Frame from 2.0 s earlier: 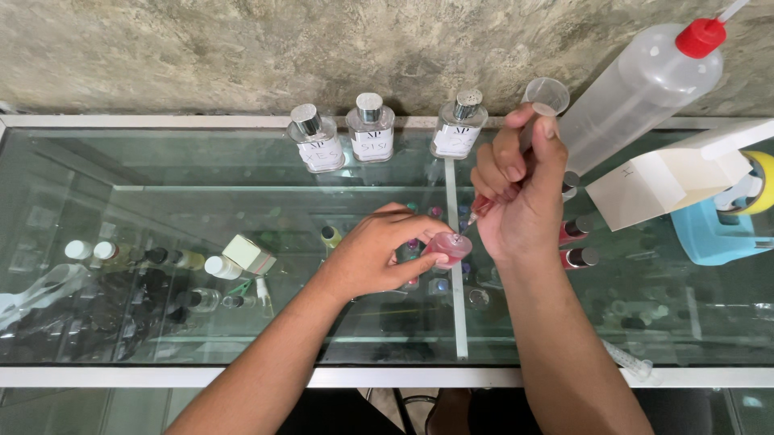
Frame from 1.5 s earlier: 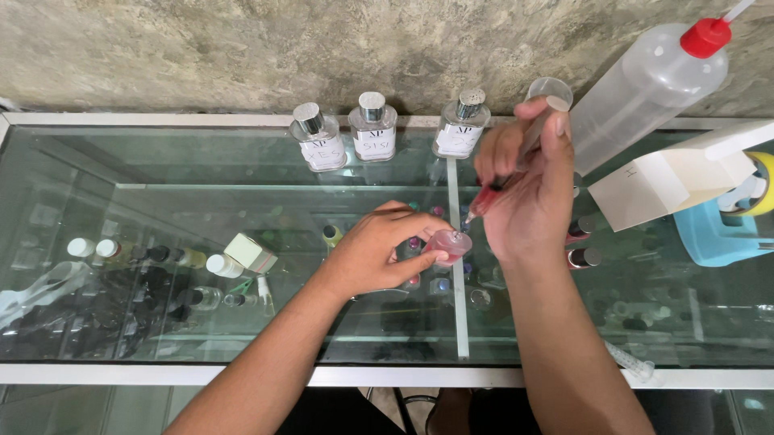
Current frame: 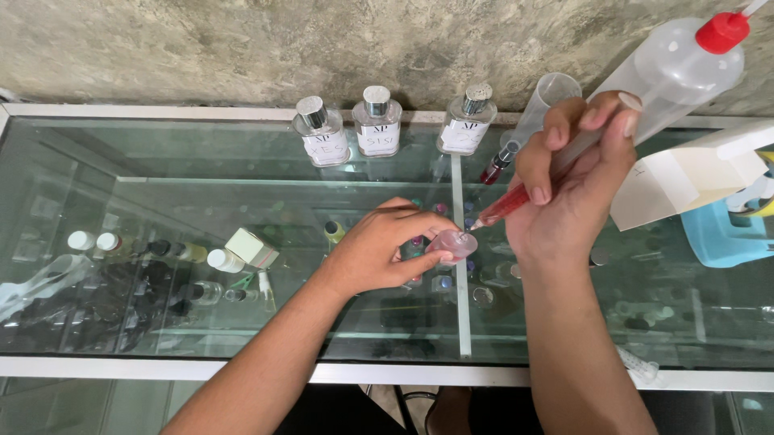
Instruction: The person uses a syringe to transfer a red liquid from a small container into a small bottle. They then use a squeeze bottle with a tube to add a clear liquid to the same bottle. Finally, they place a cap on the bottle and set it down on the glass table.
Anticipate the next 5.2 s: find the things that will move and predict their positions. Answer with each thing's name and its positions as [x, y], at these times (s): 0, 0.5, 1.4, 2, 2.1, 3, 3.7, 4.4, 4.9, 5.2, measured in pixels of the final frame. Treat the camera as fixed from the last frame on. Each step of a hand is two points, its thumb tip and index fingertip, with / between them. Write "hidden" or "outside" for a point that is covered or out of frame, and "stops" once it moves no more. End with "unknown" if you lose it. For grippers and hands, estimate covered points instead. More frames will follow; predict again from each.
clear plastic syringe with needle: [547, 170] [556, 171] [565, 170] [569, 170] [570, 170] [565, 171] [564, 172] [552, 183] [531, 192] [520, 191]
right hand: [627, 116]/[585, 134] [667, 133]/[547, 150] [675, 127]/[563, 200] [667, 134]/[572, 190] [667, 136]/[571, 189] [648, 134]/[573, 192] [633, 138]/[575, 189] [605, 147]/[575, 178] [571, 154]/[574, 143] [558, 156]/[568, 125]

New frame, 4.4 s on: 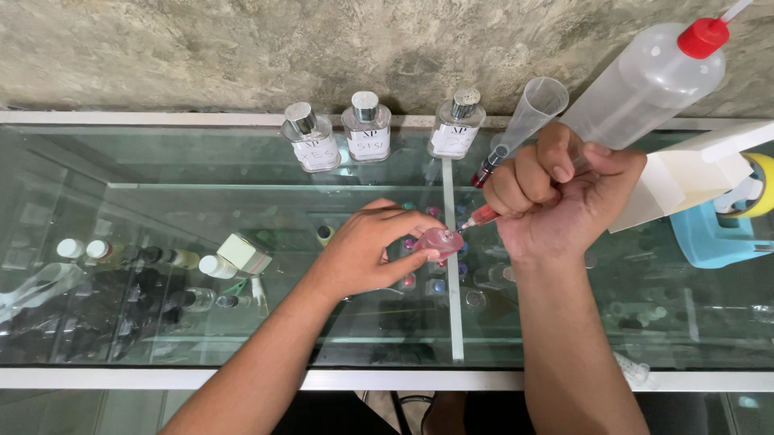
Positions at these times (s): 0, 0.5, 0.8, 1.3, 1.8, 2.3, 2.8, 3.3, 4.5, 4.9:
clear plastic syringe with needle: [537, 187] [519, 196] [507, 195] [479, 170] [502, 159] [525, 173] [540, 185] [533, 187] [584, 322] [567, 346]
left hand: [437, 255]/[439, 236] [437, 256]/[441, 237] [437, 255]/[440, 236] [432, 255]/[441, 233] [435, 260]/[445, 237] [437, 260]/[443, 240] [437, 258]/[443, 236] [437, 257]/[443, 237] [421, 246]/[431, 230] [420, 245]/[427, 227]
right hand: [588, 152]/[560, 182] [556, 158]/[558, 148] [543, 160]/[552, 130] [494, 131]/[471, 127] [532, 125]/[497, 115] [610, 147]/[497, 112] [590, 152]/[534, 174] [572, 162]/[545, 169] [624, 345]/[614, 326] [603, 381]/[609, 370]

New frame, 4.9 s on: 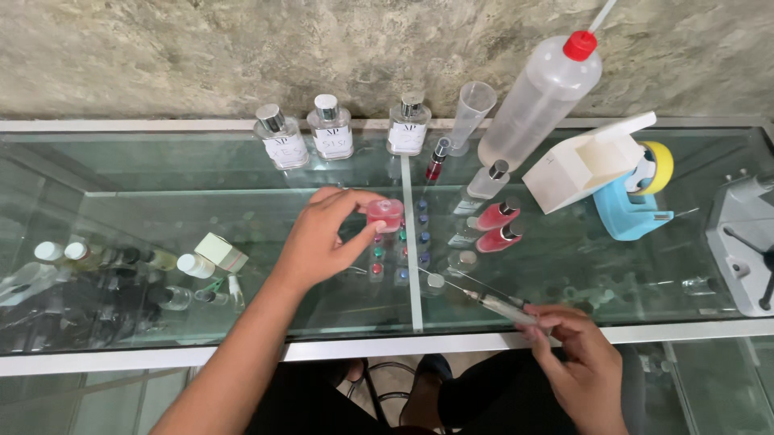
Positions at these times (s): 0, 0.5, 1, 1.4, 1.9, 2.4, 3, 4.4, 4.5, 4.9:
small glass bottle of red liquid: [385, 215] [410, 263] [415, 273] [413, 270] [410, 271] [402, 267] [406, 270] [426, 246] [426, 242] [426, 224]
clear plastic syringe with needle: [508, 311] [511, 312] [545, 280] stops
squeeze bottle with red cap and tube: [539, 105] [539, 105] [539, 105] [539, 105] [539, 105] [539, 109] outside [568, 251] [570, 249] [566, 239]
left hand: [375, 224]/[381, 209] [408, 275]/[407, 255] [412, 284]/[415, 263] [410, 280]/[415, 260] [407, 281]/[410, 262] [404, 277]/[403, 256] [406, 275]/[409, 256] [423, 254]/[438, 217] [422, 248]/[434, 213] [418, 234]/[428, 199]
right hand: [535, 335]/[539, 324] [533, 337]/[532, 334] [569, 303]/[571, 298] [573, 305]/[568, 294] [541, 108]/[621, 43] [524, 94]/[580, 67] outside [536, 295]/[556, 215] [535, 293]/[560, 211] [533, 281]/[559, 200]

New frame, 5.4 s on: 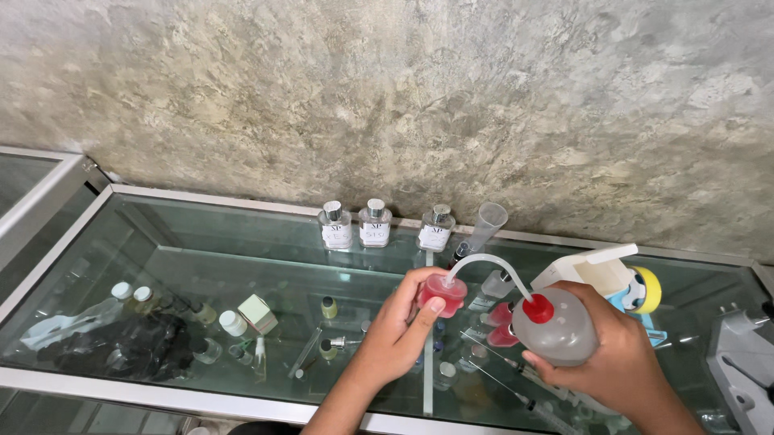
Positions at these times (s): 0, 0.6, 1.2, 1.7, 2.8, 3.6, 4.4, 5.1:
small glass bottle of red liquid: [443, 296] [445, 294] [447, 296] [448, 297] [447, 298] [448, 294] [452, 285] [455, 286]
left hand: [438, 300]/[446, 279] [440, 300]/[449, 277] [442, 301]/[451, 278] [444, 304]/[454, 278] [442, 304]/[452, 279] [443, 300]/[453, 276] [450, 290]/[458, 269] [450, 290]/[461, 269]
right hand: [528, 360]/[552, 296] [534, 358]/[558, 299] [539, 361]/[569, 303] [540, 362]/[565, 302] [539, 360]/[567, 304] [539, 359]/[567, 305] [537, 353]/[564, 298] [539, 352]/[575, 304]

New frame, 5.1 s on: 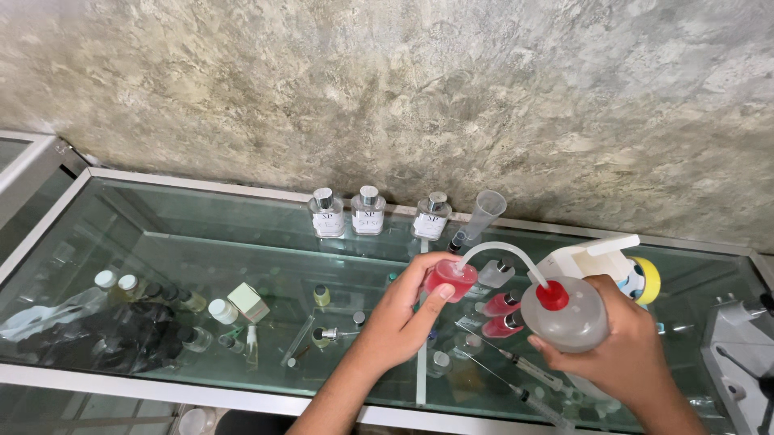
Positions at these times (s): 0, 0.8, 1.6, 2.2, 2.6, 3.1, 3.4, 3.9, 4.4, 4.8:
small glass bottle of red liquid: [451, 280] [451, 281] [453, 289] [450, 294] [446, 299] [439, 296] [417, 325] [360, 344] [338, 316] [343, 310]
squeeze bottle with red cap and tube: [565, 317] [565, 317] [566, 320] [563, 331] [560, 340] [594, 344] [647, 264] [599, 173] [552, 198] [543, 210]
left hand: [446, 285]/[458, 262] [447, 287]/[458, 262] [455, 291]/[463, 279] [458, 282]/[467, 280] [461, 280]/[469, 275] [450, 298]/[453, 284] [424, 328]/[425, 307] [363, 352]/[365, 321] [338, 329]/[337, 300] [344, 322]/[341, 294]
right hand: [536, 345]/[574, 296] [536, 344]/[574, 297] [537, 347]/[571, 299] [535, 360]/[567, 301] [529, 368]/[559, 305] [574, 355]/[612, 300] [650, 247]/[682, 208] [595, 141]/[637, 131] [537, 181]/[585, 169] [530, 196]/[570, 181]

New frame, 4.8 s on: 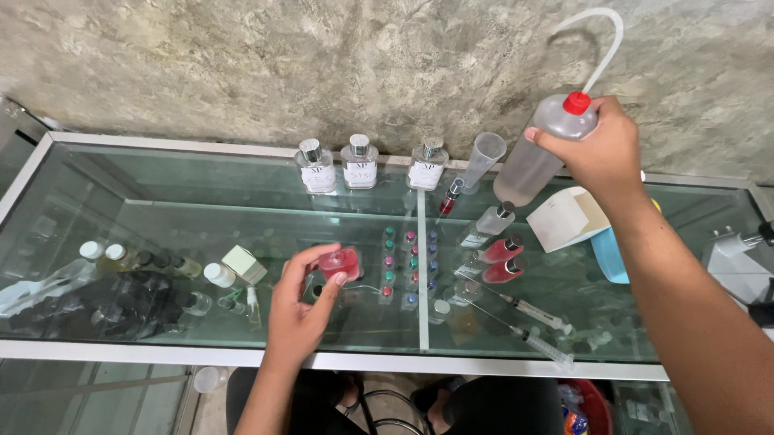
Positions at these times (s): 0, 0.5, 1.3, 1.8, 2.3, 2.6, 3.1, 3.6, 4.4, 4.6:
small glass bottle of red liquid: [340, 265] [355, 259] [310, 269] [421, 282] [425, 284] [425, 285] [424, 287] [421, 290] [423, 291] [431, 290]
silver spray pump cap with dip tube: hidden hidden hidden [478, 281] [478, 279] [480, 275] [450, 280] [431, 287] stops
left hand: [341, 276]/[336, 249] [354, 270]/[353, 243] [318, 281]/[307, 245] [428, 293]/[425, 264] [432, 297]/[431, 271] [431, 298]/[430, 270] [432, 299]/[433, 271] [432, 302]/[433, 277] stops
right hand: [532, 134]/[574, 116] [550, 145]/[627, 97] [348, 314]/[342, 300] [483, 274]/[495, 259] [482, 263]/[489, 267] [486, 260]/[492, 266] [444, 275]/[460, 270] [438, 283]/[423, 263] [428, 287]/[434, 280] [425, 289]/[435, 279]

